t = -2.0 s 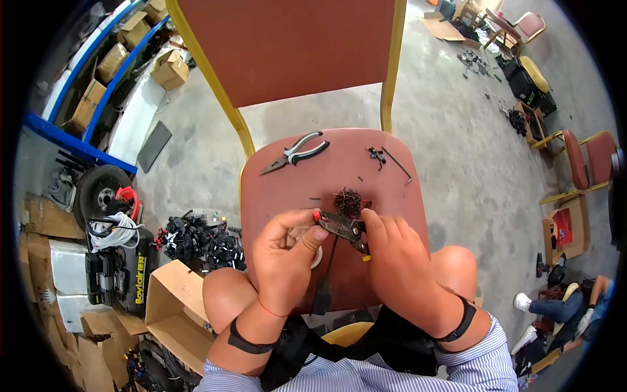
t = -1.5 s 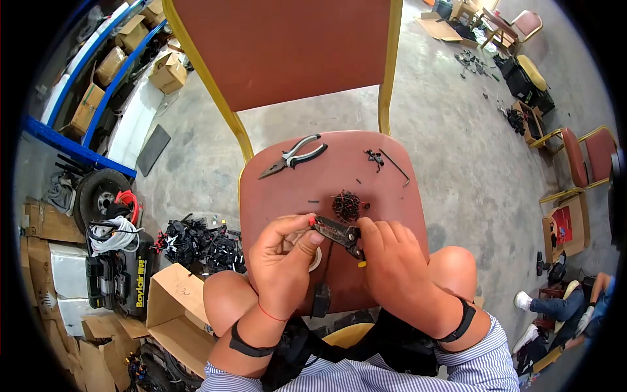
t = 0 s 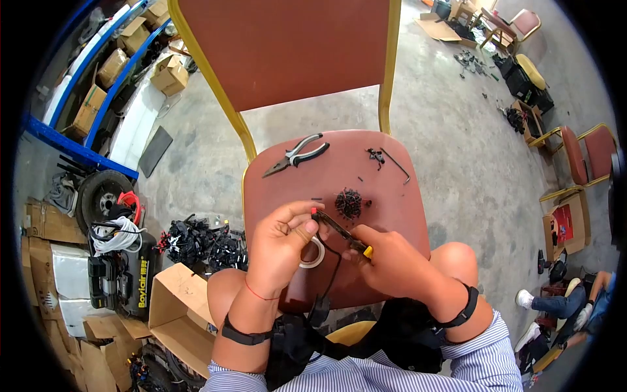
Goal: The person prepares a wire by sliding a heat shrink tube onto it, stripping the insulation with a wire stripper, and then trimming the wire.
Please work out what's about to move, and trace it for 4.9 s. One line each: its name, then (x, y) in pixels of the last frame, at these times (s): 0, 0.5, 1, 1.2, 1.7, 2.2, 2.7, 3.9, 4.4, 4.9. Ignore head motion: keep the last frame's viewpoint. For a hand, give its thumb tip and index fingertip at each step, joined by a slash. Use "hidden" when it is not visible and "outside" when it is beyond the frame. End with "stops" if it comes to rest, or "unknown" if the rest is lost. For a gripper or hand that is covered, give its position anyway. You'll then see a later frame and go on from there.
yellow-handled wire stripper: (355, 242) (360, 249) (364, 257) (364, 258) (358, 253) (360, 256) (363, 240) (367, 234) (361, 229) (359, 234)
black cable with red tip and black module: (339, 259) (321, 268) (306, 268) (308, 271) (320, 269) (316, 299) (303, 258) (333, 245) (335, 250) (338, 250)
left hand: (316, 222)/(320, 206) (314, 228)/(323, 214) (305, 233)/(327, 223) (301, 234)/(326, 226) (314, 231)/(314, 218) (287, 217)/(297, 213) (283, 215)/(297, 203) (326, 219)/(327, 195) (328, 225)/(329, 201) (324, 221)/(327, 202)
right hand: (350, 256)/(355, 246) (351, 267)/(351, 258) (361, 282)/(362, 285) (363, 284)/(361, 287) (352, 276)/(349, 272) (357, 279)/(352, 272) (355, 262)/(356, 258) (369, 249)/(361, 227) (374, 243)/(373, 210) (377, 255)/(363, 221)

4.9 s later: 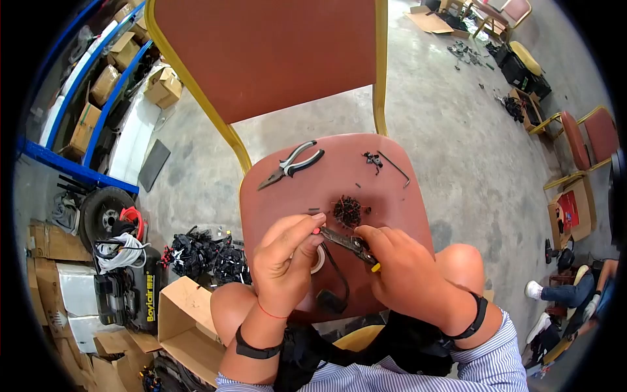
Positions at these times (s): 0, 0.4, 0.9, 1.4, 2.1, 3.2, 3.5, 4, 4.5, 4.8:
yellow-handled wire stripper: (358, 247) (358, 251) (361, 257) (363, 263) (361, 264) (362, 264) (362, 264) (363, 262) (359, 258) (354, 260)
black cable with red tip and black module: (335, 267) (338, 267) (332, 270) (319, 274) (303, 281) (298, 287) (298, 287) (298, 289) (302, 288) (298, 284)
left hand: (319, 237)/(320, 218) (313, 232)/(320, 216) (308, 235)/(322, 218) (311, 238)/(320, 222) (310, 242)/(319, 230) (314, 240)/(315, 230) (313, 241)/(315, 232) (314, 240)/(314, 231) (316, 244)/(316, 227) (312, 248)/(313, 232)
right hand: (378, 266)/(361, 233) (379, 268)/(360, 241) (369, 274)/(361, 253) (366, 277)/(364, 263) (366, 273)/(367, 262) (356, 285)/(357, 271) (358, 284)/(357, 271) (360, 281)/(359, 268) (367, 273)/(358, 260) (367, 273)/(358, 260)

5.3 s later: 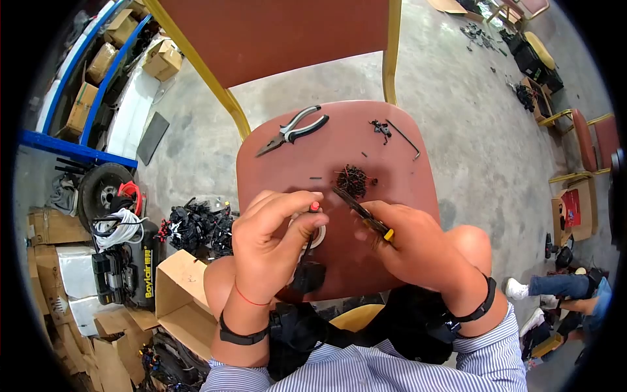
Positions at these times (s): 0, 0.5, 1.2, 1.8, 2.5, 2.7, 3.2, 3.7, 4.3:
yellow-handled wire stripper: (370, 220) (367, 230) (368, 232) (368, 245) (365, 251) (370, 252) (373, 230) (374, 231) (377, 246)
black cable with red tip and black module: (302, 258) (328, 251) (303, 271) (297, 264) (298, 272) (226, 270) (316, 262) (313, 265) (318, 271)
left hand: (318, 218)/(315, 199) (321, 215)/(317, 196) (313, 217)/(324, 197) (310, 222)/(321, 207) (315, 234)/(313, 216) (198, 215)/(193, 197) (310, 226)/(297, 199) (324, 229)/(319, 215) (326, 234)/(328, 218)
right hand: (379, 239)/(362, 216) (375, 246)/(359, 222) (374, 247)/(363, 227) (370, 261)/(357, 238) (372, 267)/(367, 249) (380, 262)/(377, 249) (364, 246)/(358, 227) (387, 243)/(371, 211) (389, 259)/(370, 236)

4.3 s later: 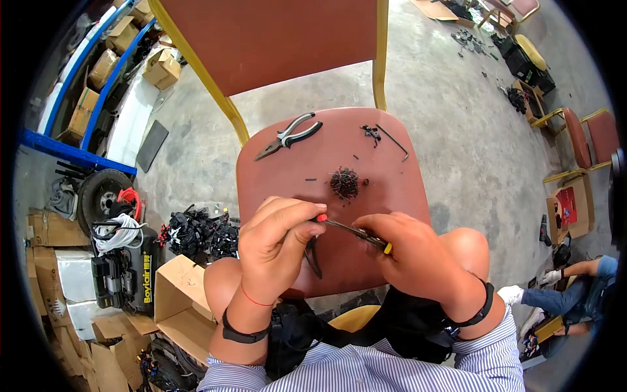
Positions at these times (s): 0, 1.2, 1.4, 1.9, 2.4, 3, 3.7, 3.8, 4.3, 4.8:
yellow-handled wire stripper: (367, 236) (369, 248) (367, 241) (360, 235) (362, 218) (361, 220) (361, 224) (361, 227) (358, 232) (361, 224)
left hand: (319, 223)/(321, 207) (319, 234)/(327, 218) (316, 225)/(320, 213) (316, 218)/(315, 207) (316, 212)/(308, 199) (318, 208)/(313, 193) (319, 210)/(316, 195) (318, 209)/(316, 196) (311, 209)/(311, 201) (312, 205)/(315, 199)
right hand: (379, 249)/(361, 227) (368, 263)/(364, 254) (370, 256)/(370, 246) (374, 244)/(368, 229) (357, 236)/(347, 222) (371, 234)/(350, 214) (369, 235)/(358, 222) (364, 237)/(359, 224) (363, 238)/(363, 225) (372, 228)/(370, 216)

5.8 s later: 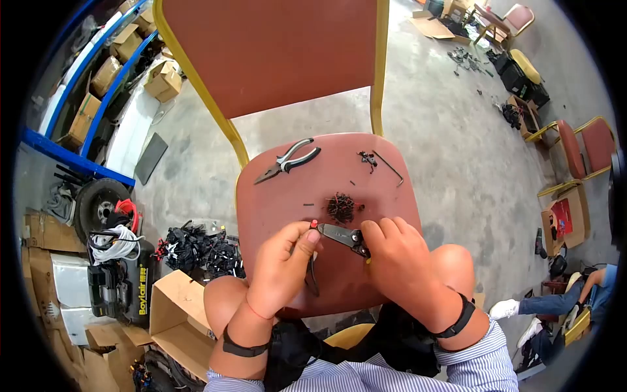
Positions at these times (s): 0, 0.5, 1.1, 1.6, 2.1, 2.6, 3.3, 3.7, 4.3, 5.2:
yellow-handled wire stripper: (354, 239) (358, 243) (367, 227) (358, 242) (357, 247) (355, 257) (357, 253) (359, 256) (367, 239) (356, 250)
black cable with red tip and black module: (312, 272) (300, 277) (297, 273) (296, 275) (293, 280) (289, 283) (295, 249) (309, 247) (307, 241) (315, 241)
left hand: (315, 234)/(319, 231) (313, 240)/(321, 256) (307, 234)/(316, 234) (305, 239)/(325, 249) (311, 246)/(331, 259) (311, 260)/(323, 265) (318, 246)/(311, 235) (322, 253)/(320, 250) (314, 243)/(315, 238) (319, 243)/(319, 229)
right hand: (370, 248)/(370, 238) (375, 249)/(371, 235) (367, 243)/(363, 225) (370, 251)/(353, 231) (371, 256)/(353, 238) (371, 263)/(354, 249) (370, 265)/(362, 251) (372, 261)/(361, 247) (371, 255)/(360, 233) (372, 259)/(356, 236)

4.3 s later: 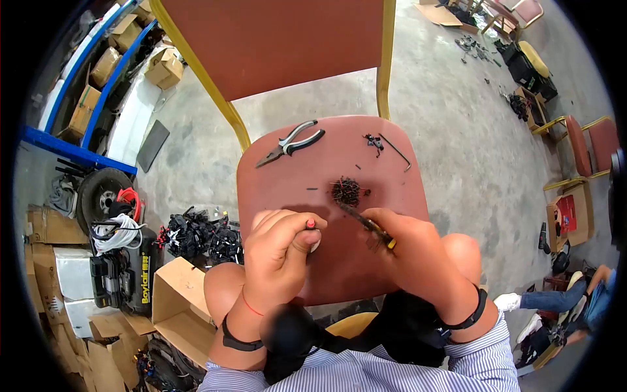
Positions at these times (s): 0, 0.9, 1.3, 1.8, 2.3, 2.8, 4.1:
yellow-handled wire stripper: (373, 226) (361, 237) (364, 243) (371, 228) (363, 237) (366, 238) (365, 242)
black cable with red tip and black module: (309, 227) (318, 228) (316, 230) (311, 228) (317, 233) (322, 242) (316, 235)
left hand: (317, 229)/(317, 224) (322, 230)/(322, 214) (322, 232)/(319, 223) (319, 230)/(315, 222) (328, 233)/(324, 217) (328, 234)/(327, 220) (326, 238)/(322, 237)
right hand: (377, 244)/(366, 219) (378, 247)/(361, 223) (375, 253)/(373, 240) (381, 239)/(368, 221) (378, 246)/(361, 223) (380, 245)/(369, 217) (379, 253)/(373, 233)

